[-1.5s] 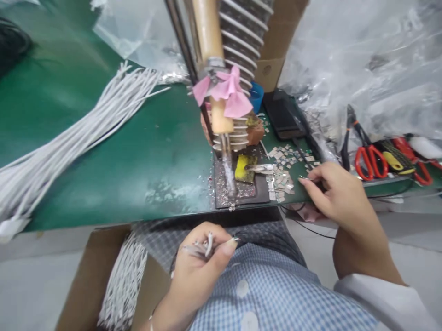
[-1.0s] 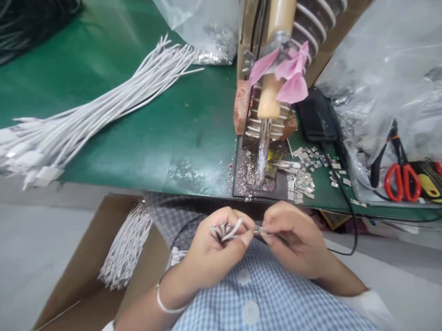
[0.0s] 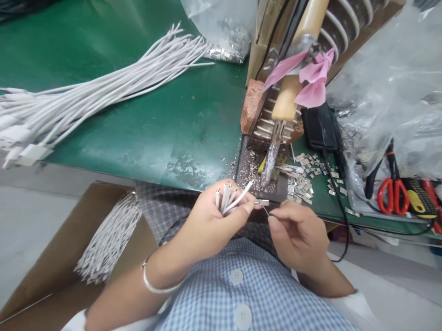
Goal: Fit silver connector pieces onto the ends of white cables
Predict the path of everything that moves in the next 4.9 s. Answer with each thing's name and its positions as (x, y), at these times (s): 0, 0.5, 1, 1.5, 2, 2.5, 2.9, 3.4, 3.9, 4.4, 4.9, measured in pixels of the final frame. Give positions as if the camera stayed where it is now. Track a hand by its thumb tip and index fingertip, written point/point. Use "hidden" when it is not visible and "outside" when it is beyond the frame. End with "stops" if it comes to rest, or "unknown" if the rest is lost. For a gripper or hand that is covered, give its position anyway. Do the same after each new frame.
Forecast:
small bunch of white cables: (228, 200) (228, 193) (230, 190) (229, 190) (230, 191) stops
silver connector piece: (263, 202) (262, 196) stops
thin solder wire: (267, 211) (265, 205) (266, 202) stops
left hand: (251, 202)/(246, 211) (250, 199)/(245, 204) (250, 195)/(245, 200) (250, 194)/(246, 200) (250, 195)/(246, 200) (249, 201)/(245, 207) (250, 197)/(244, 203) (251, 197)/(247, 203) (251, 203)/(247, 208) stops
right hand: (271, 220)/(267, 220) (270, 213)/(270, 217) (272, 210)/(272, 212) (270, 209)/(269, 211) (271, 210)/(271, 212) (269, 212)/(269, 216) (269, 207)/(268, 211) (268, 209)/(268, 212) (269, 211)/(267, 215) (269, 207)/(266, 211) (269, 206)/(266, 210)

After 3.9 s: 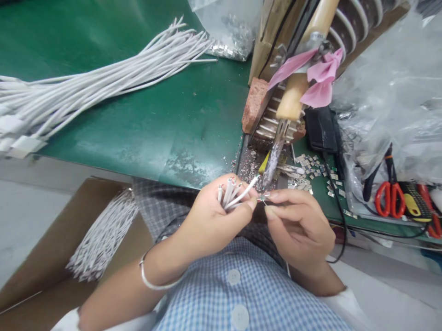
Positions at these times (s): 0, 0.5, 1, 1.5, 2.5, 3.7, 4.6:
small bunch of white cables: (231, 196) (231, 194) (232, 193) (232, 199) (227, 211) (231, 195) (231, 215)
silver connector piece: (264, 198) (265, 196) (265, 195) (263, 199) (260, 214) (263, 195) (263, 216)
thin solder wire: (265, 203) (265, 201) (265, 201) (265, 207) (275, 212) (266, 201) hidden
left hand: (251, 202)/(247, 208) (253, 202)/(247, 205) (254, 202)/(248, 207) (252, 208)/(248, 213) (247, 215)/(241, 224) (251, 197)/(251, 206) (253, 213)/(244, 227)
right hand: (269, 211)/(268, 215) (270, 207)/(267, 211) (270, 207)/(267, 211) (269, 215)/(268, 219) (278, 217)/(280, 214) (268, 208)/(268, 216) (275, 231)/(276, 240)

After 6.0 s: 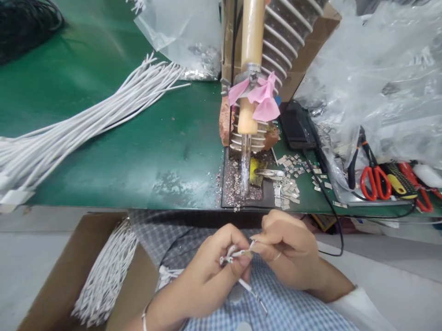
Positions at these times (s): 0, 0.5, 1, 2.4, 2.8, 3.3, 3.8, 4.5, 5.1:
small bunch of white cables: (232, 257) (228, 263) (219, 245) (209, 246) (217, 242) (215, 245) (213, 230) (211, 203) (211, 201)
silver connector piece: (262, 304) (258, 300) (242, 284) hidden (243, 281) (244, 288) (241, 272) (243, 244) (244, 246)
silver connector piece: hidden hidden hidden (317, 183) (306, 211) (246, 235) (246, 225) (245, 205) (247, 204)
thin solder wire: hidden hidden hidden hidden hidden hidden (254, 232) (252, 212) (252, 211)
left hand: (249, 252)/(245, 259) (247, 259)/(249, 269) (242, 236)/(244, 242) (238, 237)/(240, 246) (243, 236)/(241, 247) (240, 239)/(240, 249) (236, 229)/(233, 240) (233, 215)/(233, 220) (234, 214)/(236, 220)
right hand: (255, 245)/(259, 254) (258, 252)/(267, 263) (366, 187)/(347, 185) (322, 185)/(318, 187) (306, 218)/(299, 214) (252, 232)/(250, 234) (260, 235)/(251, 235) (259, 220)/(259, 225) (259, 218)/(259, 223)

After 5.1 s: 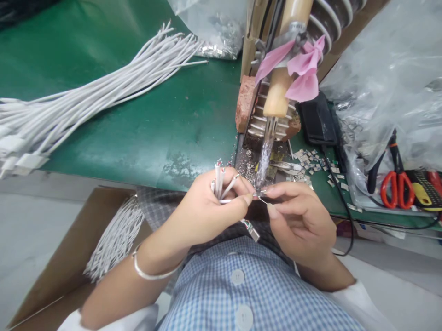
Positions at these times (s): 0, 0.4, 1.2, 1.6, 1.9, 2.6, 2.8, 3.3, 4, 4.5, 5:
small bunch of white cables: (222, 186) (222, 186) (223, 193) (225, 195) (225, 194) (224, 195) (225, 197) (223, 197) (223, 199) (219, 187) (218, 186)
silver connector piece: (254, 235) (254, 236) (255, 239) (256, 242) (257, 241) (256, 243) (256, 245) (252, 243) (251, 239) (251, 231) (250, 230)
left hand: (244, 202)/(248, 208) (247, 202)/(248, 208) (248, 204)/(247, 211) (246, 208)/(248, 213) (248, 205)/(250, 211) (246, 208)/(249, 214) (248, 211)/(249, 218) (245, 208)/(248, 215) (247, 204)/(249, 211) (245, 197)/(248, 205) (245, 196)/(248, 204)
right hand: (270, 210)/(272, 214) (269, 210)/(272, 214) (270, 210)/(272, 216) (269, 210)/(269, 215) (269, 208)/(268, 213) (268, 211)/(265, 218) (269, 215)/(268, 222) (270, 215)/(273, 222) (268, 211)/(270, 217) (266, 202)/(268, 210) (265, 201)/(267, 209)

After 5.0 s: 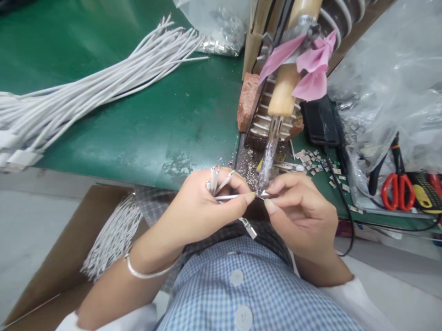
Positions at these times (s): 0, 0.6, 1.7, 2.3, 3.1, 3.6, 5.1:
small bunch of white cables: (219, 186) (220, 189) (221, 195) (234, 221) (233, 234) (243, 244) (225, 242)
silver connector piece: (251, 232) (252, 233) (253, 239) (246, 279) (251, 289) (262, 304) (252, 291)
silver connector piece: (263, 194) (262, 196) (261, 201) (274, 252) (274, 263) (289, 281) (273, 268)
thin solder wire: (264, 200) (263, 200) (264, 206) (287, 214) hidden hidden (341, 184)
left hand: (246, 197)/(250, 205) (244, 201)/(249, 207) (246, 204)/(249, 211) (258, 215)/(249, 236) (253, 231)/(252, 240) (267, 241)/(254, 241) (255, 236)/(256, 249)
right hand: (267, 202)/(270, 211) (267, 203)/(269, 212) (268, 212)/(270, 219) (288, 251)/(294, 257) (264, 236)/(269, 248) (271, 237)/(270, 245) (336, 180)/(331, 181)

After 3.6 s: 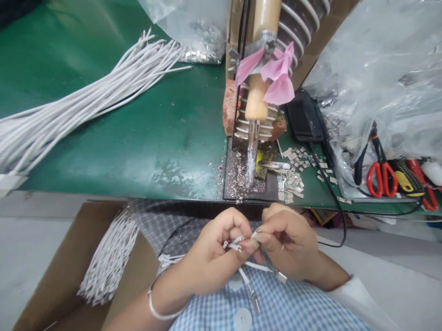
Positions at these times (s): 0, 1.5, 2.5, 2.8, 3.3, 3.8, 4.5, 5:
small bunch of white cables: (235, 246) (219, 246) (216, 237) (217, 238) (216, 238) (216, 238) (210, 235) (207, 225)
silver connector piece: (256, 303) (247, 291) (239, 279) (239, 280) (240, 281) (239, 283) (232, 281) (234, 268)
silver connector piece: (280, 277) (267, 267) (259, 258) (261, 261) (261, 263) (260, 267) (255, 266) (255, 251)
silver connector piece: hidden (320, 174) (256, 230) (256, 234) (256, 235) (256, 236) (252, 228) (252, 221)
thin solder wire: hidden (329, 177) hidden hidden hidden hidden hidden (266, 221)
left hand: (258, 241)/(246, 242) (248, 237)/(249, 250) (246, 232)/(247, 238) (248, 235)/(245, 243) (248, 235)/(246, 242) (249, 237)/(245, 247) (245, 234)/(241, 243) (243, 224)/(237, 233)
right hand: (260, 236)/(260, 244) (324, 175)/(319, 176) (273, 236)/(265, 244) (271, 241)/(264, 247) (273, 242)/(267, 248) (269, 242)/(265, 248) (260, 232)/(256, 235) (280, 224)/(265, 219)

